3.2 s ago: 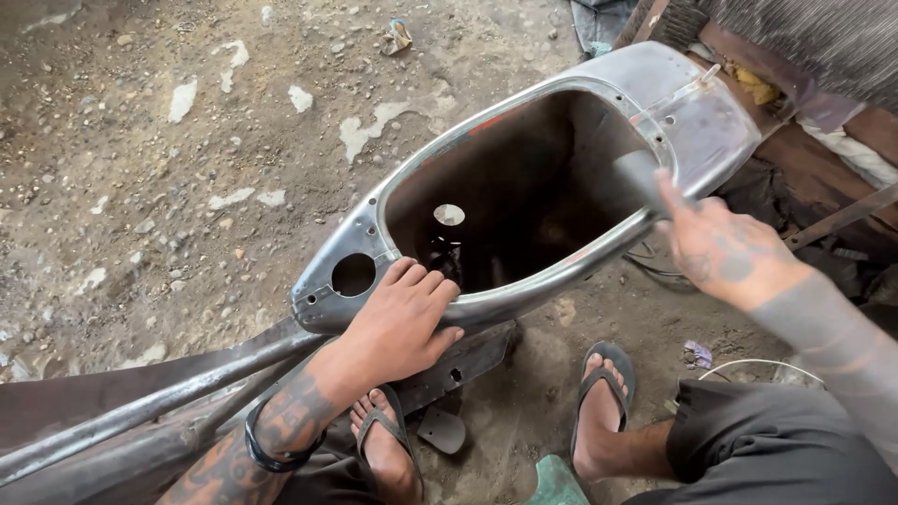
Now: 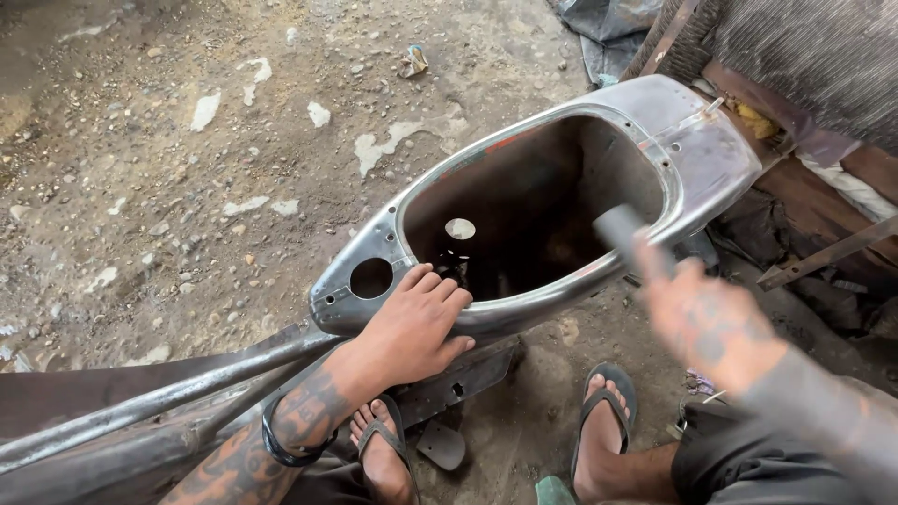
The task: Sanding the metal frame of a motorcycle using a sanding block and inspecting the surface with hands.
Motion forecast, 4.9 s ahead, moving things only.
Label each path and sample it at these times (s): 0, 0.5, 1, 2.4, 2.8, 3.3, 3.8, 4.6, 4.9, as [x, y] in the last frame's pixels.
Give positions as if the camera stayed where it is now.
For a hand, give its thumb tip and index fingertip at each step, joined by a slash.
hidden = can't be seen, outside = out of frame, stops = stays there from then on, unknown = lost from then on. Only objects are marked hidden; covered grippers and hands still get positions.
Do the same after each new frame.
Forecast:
long gray sanding block: [657, 269] [608, 308] [696, 233] [683, 257] [649, 281] [599, 338] [637, 291] [580, 353] [584, 342]
right hand: [648, 299]/[643, 237] [612, 318]/[588, 262] [681, 259]/[682, 207] [664, 290]/[662, 233] [628, 312]/[637, 247] [601, 355]/[598, 284] [651, 290]/[613, 244] [581, 341]/[559, 276] [592, 316]/[563, 263]

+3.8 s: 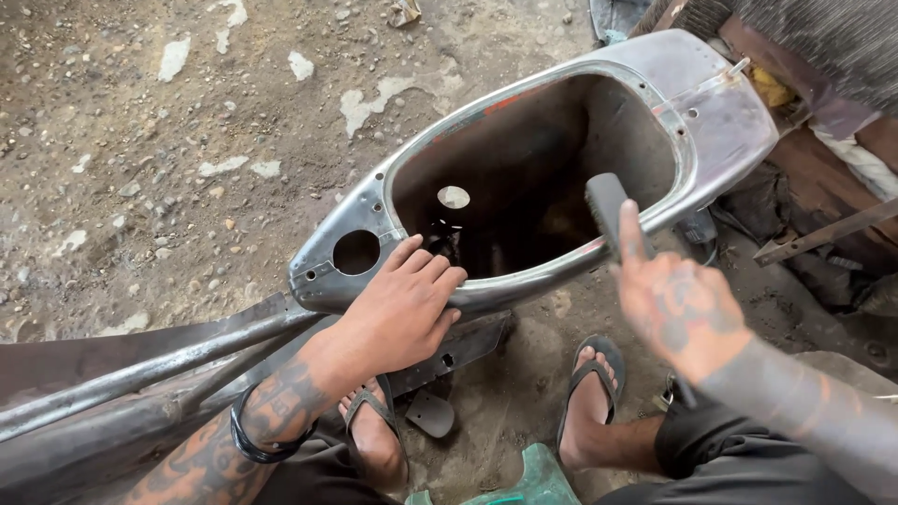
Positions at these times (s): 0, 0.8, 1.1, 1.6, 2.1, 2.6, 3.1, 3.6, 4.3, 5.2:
long gray sanding block: [638, 274] [574, 337] [580, 328] [608, 284] [591, 296] [590, 308] [648, 286] [606, 347] [686, 282] [682, 209]
left hand: [456, 316]/[457, 288] [463, 329]/[453, 287] [462, 327]/[454, 287] [462, 327]/[454, 286] [464, 327]/[456, 286] [463, 328]/[454, 286] [461, 333]/[460, 278] stops
right hand: [653, 272]/[616, 222] [576, 325]/[555, 254] [589, 300]/[562, 242] [583, 297]/[576, 222] [577, 302]/[574, 232] [560, 306]/[562, 235] [600, 274]/[612, 212] [576, 324]/[581, 248] [645, 255]/[662, 216] [665, 230]/[635, 199]

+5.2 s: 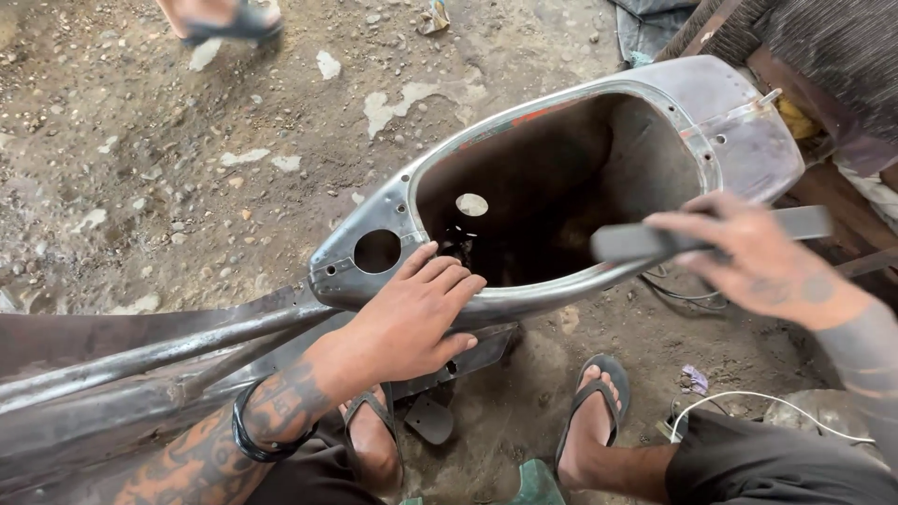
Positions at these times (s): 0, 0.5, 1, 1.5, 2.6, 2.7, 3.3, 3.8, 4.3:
long gray sanding block: [709, 233] [704, 220] [776, 197] [694, 251] [710, 251] [745, 238] [704, 263] [715, 261] [680, 289]
right hand: [689, 252]/[661, 219] [688, 246]/[653, 219] [732, 229]/[699, 197] [691, 270]/[650, 247] [692, 276]/[663, 230] [719, 262]/[695, 215] [686, 284]/[658, 239] [699, 292]/[673, 245] [664, 308]/[645, 261]

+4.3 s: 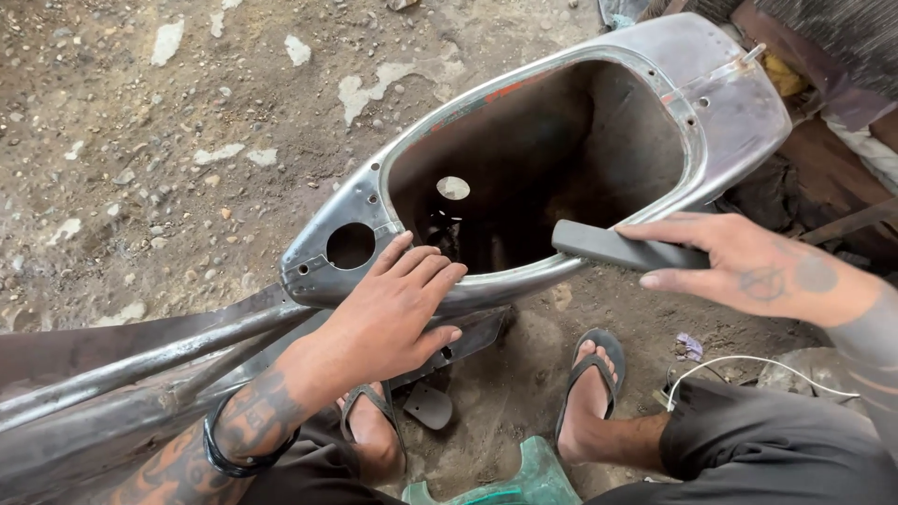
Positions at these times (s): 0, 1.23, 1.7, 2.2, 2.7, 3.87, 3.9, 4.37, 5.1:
long gray sanding block: [666, 255] [696, 241] [611, 371] hidden hidden [352, 237] [359, 224] [438, 172] hidden
left hand: [460, 334]/[463, 270] [460, 330]/[466, 266] [447, 323]/[465, 263] [338, 330]/[348, 258] [319, 400]/[306, 321] [274, 328]/[268, 314] [271, 327]/[267, 316] [170, 364]/[165, 336] [322, 423]/[309, 446]
right hand: [652, 276]/[630, 230] [698, 261]/[661, 211] [616, 388]/[572, 353] unknown

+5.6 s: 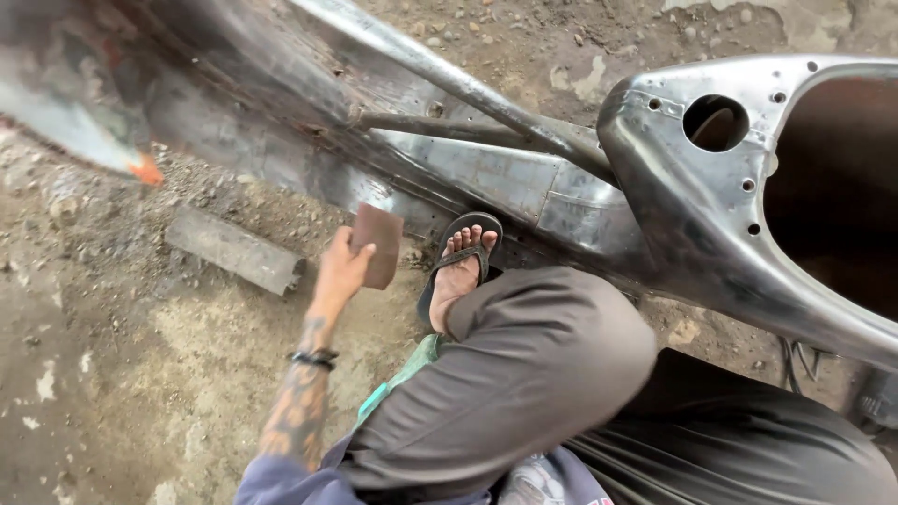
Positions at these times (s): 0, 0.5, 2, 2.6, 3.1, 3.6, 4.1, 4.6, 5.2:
brown sandpaper sheet: [376, 244] [87, 316] [446, 136] [453, 139] [419, 130] [464, 139] [426, 131] [382, 123] [430, 131]
left hand: [377, 252]/[363, 243] [74, 363]/[24, 319] [313, 240]/[312, 209] [345, 252]/[369, 223] [337, 280]/[361, 240] [348, 283]/[367, 253] [343, 288]/[370, 247] [338, 302]/[364, 266] [345, 302]/[363, 273]

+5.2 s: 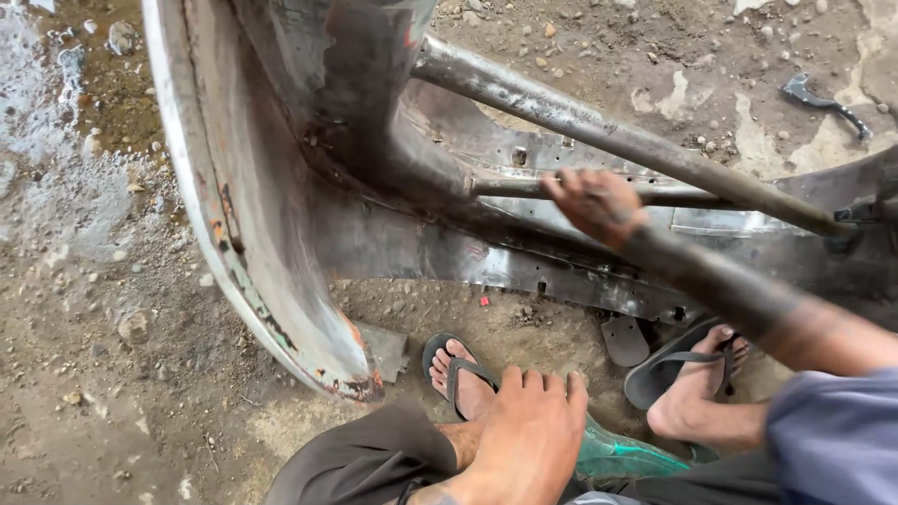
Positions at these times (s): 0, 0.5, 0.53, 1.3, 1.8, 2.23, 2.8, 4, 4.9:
brown sandpaper sheet: [564, 188] [608, 197] [611, 198] [504, 189] [570, 189] [553, 193] [524, 187] [487, 184] [486, 182]
left hand: [570, 417]/[572, 375] [559, 401]/[569, 356] [564, 403]/[573, 360] [542, 420]/[561, 351] [561, 424]/[567, 383] [547, 420]/[566, 359] [565, 420]/[577, 374] [522, 384]/[524, 357] [439, 217]/[480, 171]
right hand: [564, 188]/[554, 172] [578, 221]/[592, 173] [600, 212]/[604, 170] [504, 190]/[514, 189] [545, 198]/[575, 196] [536, 193]/[546, 174] [515, 184]/[531, 186] [490, 185]/[504, 188] [490, 183]/[496, 188]

